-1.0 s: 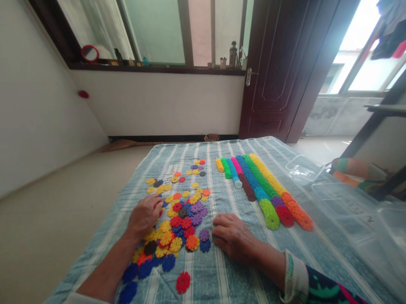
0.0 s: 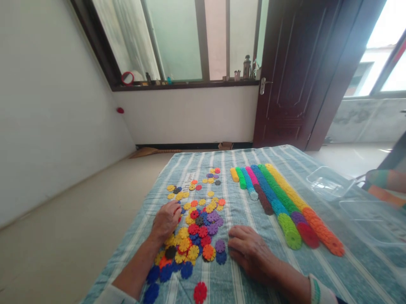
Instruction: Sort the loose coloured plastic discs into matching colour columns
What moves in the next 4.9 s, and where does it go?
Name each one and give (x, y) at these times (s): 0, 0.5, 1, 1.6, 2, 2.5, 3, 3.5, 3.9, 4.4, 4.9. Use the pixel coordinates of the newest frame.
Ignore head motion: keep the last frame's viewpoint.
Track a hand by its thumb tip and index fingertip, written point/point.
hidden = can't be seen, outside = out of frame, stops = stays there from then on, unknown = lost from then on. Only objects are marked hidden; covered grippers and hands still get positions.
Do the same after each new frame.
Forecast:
yellow plastic disc: (211, 181) (211, 181) (211, 181) (211, 182) (211, 182) (210, 182) (228, 179) (233, 179) stops
left hand: (180, 208)/(182, 208) (179, 209)/(181, 208) (192, 196)/(194, 198) (211, 180)/(210, 182) (210, 185)/(209, 183) (209, 185)/(210, 183) (226, 179)/(230, 177) (231, 179)/(234, 176) (233, 180)/(234, 177) (211, 172)/(213, 173) (209, 172)/(211, 171)
right hand: (230, 250)/(232, 256) (230, 250)/(232, 255) (229, 249)/(232, 255) (226, 248)/(230, 252) (228, 247)/(231, 252) (225, 244)/(231, 249) stops

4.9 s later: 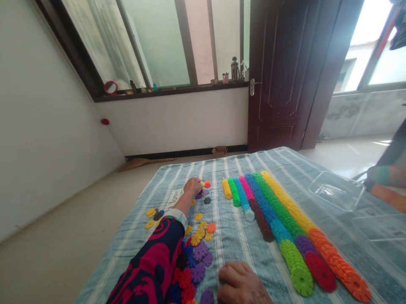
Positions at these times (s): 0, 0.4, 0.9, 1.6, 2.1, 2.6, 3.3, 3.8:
yellow plastic disc: (201, 186) (200, 186) (196, 184) (228, 195) (229, 196) (229, 196) (229, 196) hidden
yellow plastic disc: (202, 184) (202, 184) (202, 184) (202, 184) (202, 185) (202, 186) (222, 193) (229, 197)
left hand: (200, 188)/(202, 186) (202, 189)/(201, 187) (199, 185)/(198, 185) (226, 196)/(227, 197) (206, 188)/(207, 189) (202, 191)/(201, 189) (220, 193)/(220, 194) (227, 195)/(227, 195)

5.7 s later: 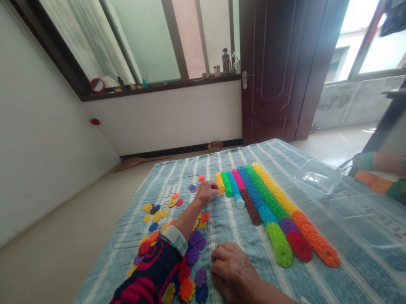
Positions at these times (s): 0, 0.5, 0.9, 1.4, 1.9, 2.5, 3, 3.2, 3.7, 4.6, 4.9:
yellow plastic disc: hidden hidden hidden (194, 208) (205, 199) (222, 191) stops
yellow plastic disc: (198, 216) (198, 216) (198, 216) (198, 216) (198, 216) (198, 216) (198, 216) (198, 216) (198, 216) (199, 218) (206, 203)
left hand: (218, 192)/(219, 191) (218, 189)/(219, 190) (210, 193)/(211, 195) (192, 211)/(192, 210) (204, 199)/(203, 199) (221, 190)/(222, 190) (221, 192)/(219, 191) (220, 192)/(220, 191) (208, 193)/(208, 194) (196, 219)/(196, 219) (206, 202)/(204, 203)

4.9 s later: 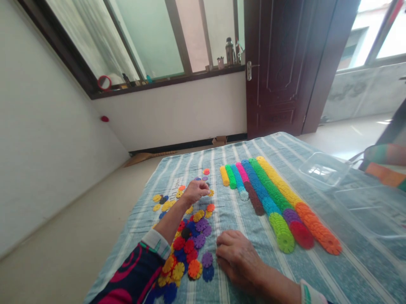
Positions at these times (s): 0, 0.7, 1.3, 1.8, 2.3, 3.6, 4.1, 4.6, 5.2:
yellow plastic disc: (211, 193) (225, 183) (226, 183) (226, 184) (226, 184) hidden hidden hidden hidden
yellow plastic disc: (208, 215) (208, 215) (208, 215) (208, 215) (208, 214) (225, 184) stops
left hand: (210, 193)/(208, 194) (224, 183)/(225, 182) (225, 185)/(224, 184) (208, 200)/(207, 201) (206, 216)/(205, 216) (224, 183)/(224, 183) (225, 188)/(223, 186) (225, 187)/(224, 185) (213, 190)/(212, 191)

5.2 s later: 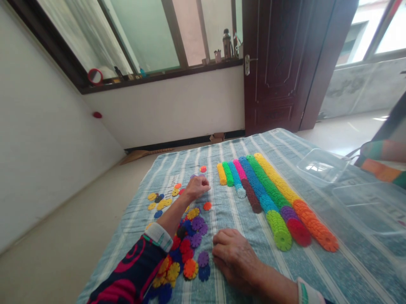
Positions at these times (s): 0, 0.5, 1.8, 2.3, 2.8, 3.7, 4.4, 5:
yellow plastic disc: (191, 215) (193, 213) (221, 182) stops
left hand: (210, 189)/(208, 190) (194, 217)/(194, 215) (221, 182)/(220, 183) (221, 183)/(219, 183) (223, 184)/(221, 185) (192, 209)/(191, 209) (193, 212)/(192, 213) (195, 216)/(192, 214)

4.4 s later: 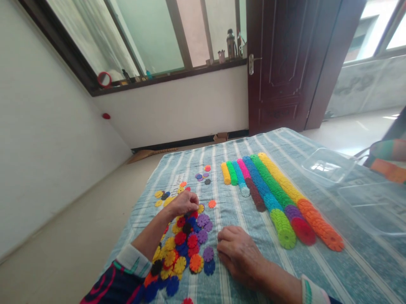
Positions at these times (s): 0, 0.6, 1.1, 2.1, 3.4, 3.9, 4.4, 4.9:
yellow plastic disc: (200, 209) (201, 208) (214, 191) (226, 182) (227, 183) (227, 183) hidden hidden
yellow plastic disc: hidden hidden hidden hidden (190, 206) (200, 197) (225, 182) (226, 182)
left hand: (198, 208)/(197, 210) (200, 213)/(197, 211) (213, 192)/(210, 193) (226, 184)/(224, 183) (188, 209)/(186, 209) (199, 197)/(197, 198) (225, 183)/(224, 183) (226, 184)/(225, 182)

